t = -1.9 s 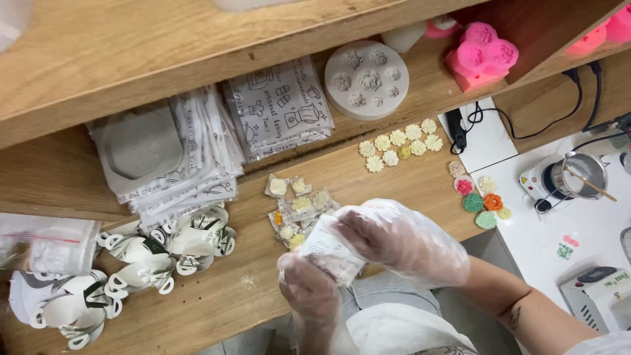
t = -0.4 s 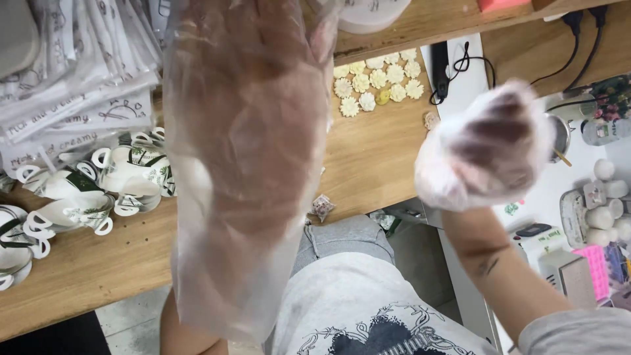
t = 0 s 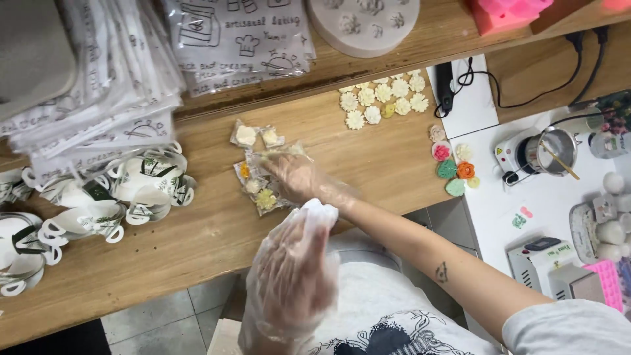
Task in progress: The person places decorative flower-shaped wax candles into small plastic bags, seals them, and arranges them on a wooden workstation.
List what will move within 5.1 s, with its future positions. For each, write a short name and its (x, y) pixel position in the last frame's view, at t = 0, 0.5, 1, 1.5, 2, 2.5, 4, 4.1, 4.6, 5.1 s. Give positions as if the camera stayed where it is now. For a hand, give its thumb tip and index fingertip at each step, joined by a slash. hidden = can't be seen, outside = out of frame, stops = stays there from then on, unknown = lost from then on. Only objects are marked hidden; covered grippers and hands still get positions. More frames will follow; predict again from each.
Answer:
printed plastic bag: hidden hidden (292, 158) (278, 160) (290, 170) (293, 176) (302, 200) (303, 203) (296, 193) (302, 185)
pale yellow flower candle: hidden hidden hidden (273, 170) (281, 183) (283, 187) (292, 203) (293, 205) (284, 192) (294, 186)
left hand: (338, 263)/(333, 229) (254, 230)/(245, 212) (275, 211)/(267, 195) (279, 180)/(272, 170) (292, 183)/(280, 164) (294, 186)/(278, 169) (301, 224)/(297, 185) (267, 194)/(294, 193) (296, 197)/(292, 180) (287, 201)/(280, 168)
right hand: (280, 181)/(264, 160) (282, 172)/(263, 150) (274, 166)/(259, 147) (293, 167)/(276, 146) (302, 163)/(287, 155) (318, 163)/(312, 150) (333, 176)/(321, 167) (336, 172)/(324, 162) (325, 207)/(313, 179) (326, 203)/(315, 188)

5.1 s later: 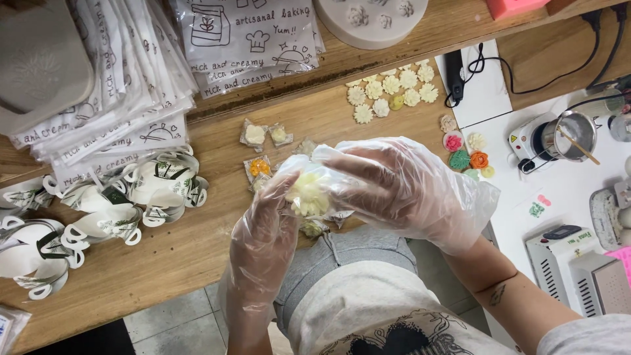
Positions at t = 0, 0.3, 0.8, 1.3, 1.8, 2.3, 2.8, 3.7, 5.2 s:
printed plastic bag: (314, 189) (315, 188) (213, 205) (222, 221) (238, 207) (317, 177) (337, 182) (328, 177) (330, 209)
pale yellow flower candle: (309, 194) (326, 187) (365, 120) hidden hidden hidden hidden (365, 99) (365, 99)
left hand: (300, 207)/(292, 175) (260, 228)/(258, 208) (197, 228)/(197, 220) (210, 238)/(206, 231) (228, 226)/(225, 212) (324, 200)/(320, 194) (325, 191)/(323, 181) (316, 194)/(326, 189) (303, 167)/(305, 148)
right hand: (339, 207)/(328, 193) (354, 203)/(350, 184) (362, 131)/(366, 126) (344, 97)/(341, 81) (338, 105)/(341, 90) (339, 189)/(333, 154) (348, 173)/(339, 162) (352, 170)/(345, 164) (358, 213)/(351, 204)

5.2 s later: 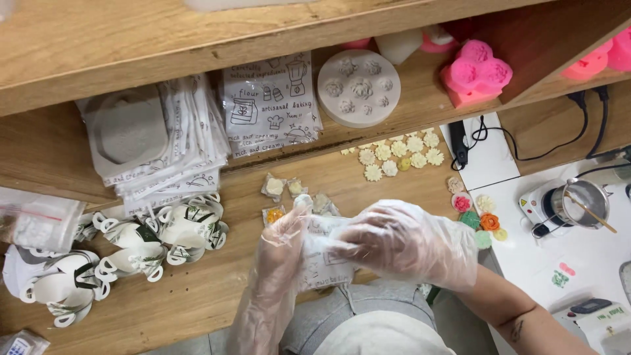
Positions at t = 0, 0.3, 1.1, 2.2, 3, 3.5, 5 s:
printed plastic bag: (323, 252) (289, 117) (261, 127) (263, 134) stops
printed plastic bag: (321, 203) (321, 203) (321, 203) (321, 203) (314, 219) (290, 244) (331, 241)
white flower candle: (321, 203) (321, 203) (321, 203) (321, 203) (314, 220) (289, 246) (311, 243)
left hand: (303, 215)/(307, 200) (285, 240)/(292, 229) (360, 193)/(305, 123) (381, 319)/(367, 287) (290, 242)/(281, 231) (281, 234)/(287, 202) (333, 261)/(327, 222)
right hand: (341, 253)/(334, 244) (332, 101)/(328, 75) (296, 120)/(242, 93) (352, 219)/(355, 210) (317, 209)/(314, 209) (318, 273)/(312, 263) (363, 213)/(369, 213)

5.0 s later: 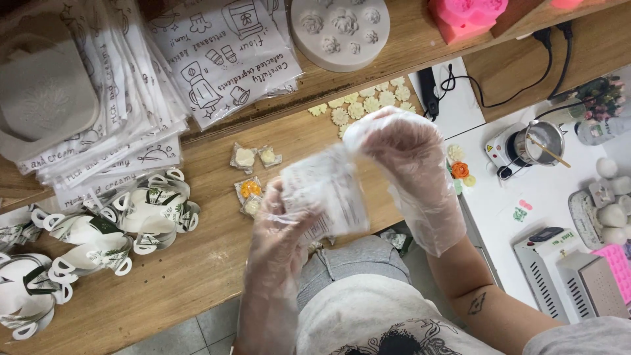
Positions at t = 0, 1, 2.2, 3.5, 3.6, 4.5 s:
printed plastic bag: (323, 195) (314, 224) (300, 237) (316, 197) (312, 196) (262, 225)
white flower candle: (301, 200) hidden hidden (301, 200) (298, 200) (336, 135)
left hand: (327, 217)/(312, 177) (308, 215)/(302, 198) (290, 207)/(288, 205) (282, 191)/(295, 188) (280, 191)/(295, 188) (223, 223)/(240, 226)
right hand: (361, 159)/(366, 160) (331, 185)/(312, 148) (334, 224)/(313, 213) (350, 196)/(332, 182) (333, 193)/(320, 183) (335, 142)/(335, 148)

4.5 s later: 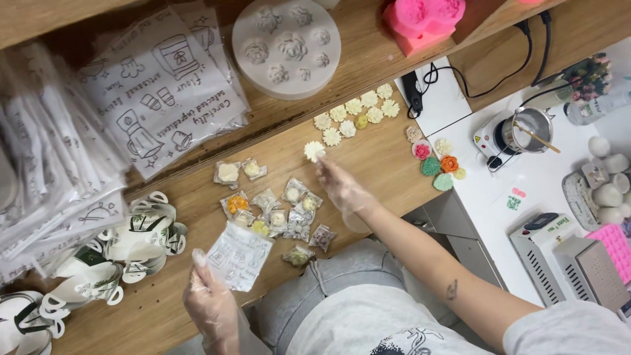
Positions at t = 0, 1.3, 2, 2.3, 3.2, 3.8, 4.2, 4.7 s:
printed plastic bag: (238, 256) (270, 231) (279, 234) (276, 233) (284, 232) (389, 248) (419, 238) (419, 292)
white flower candle: (314, 151) hidden (307, 130) stops
left hand: (201, 254)/(222, 253) (238, 231)/(251, 234) (261, 245)/(250, 237) (258, 251)/(244, 241) (272, 223)/(259, 208) (385, 223)/(385, 214) (412, 218)/(416, 209) (412, 269)/(410, 267)
right hand: (316, 156)/(317, 162) (306, 173)/(281, 187) (296, 228)/(281, 192) (299, 211)/(293, 192) (308, 221)/(302, 213) (398, 238)/(390, 228) (412, 247)/(409, 240) (434, 296)/(425, 292)

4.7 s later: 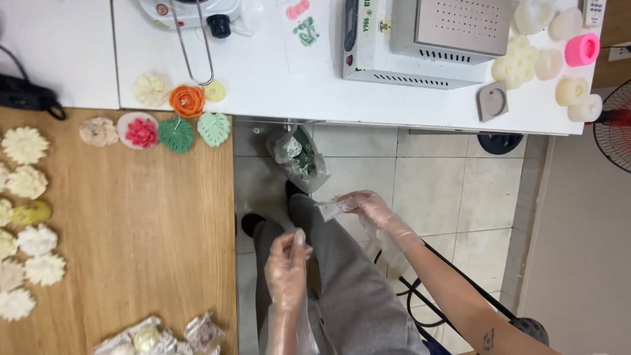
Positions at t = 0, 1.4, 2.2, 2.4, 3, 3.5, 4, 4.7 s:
plastic bag with cream flower candle: (118, 347) (118, 347) (118, 347) (118, 347) outside outside outside outside
left hand: (304, 241)/(302, 234) (323, 254)/(318, 244) outside outside outside outside outside outside
right hand: (349, 199)/(340, 198) (334, 184)/(310, 178) (192, 286)/(183, 263) (129, 323)/(98, 307) outside outside outside outside

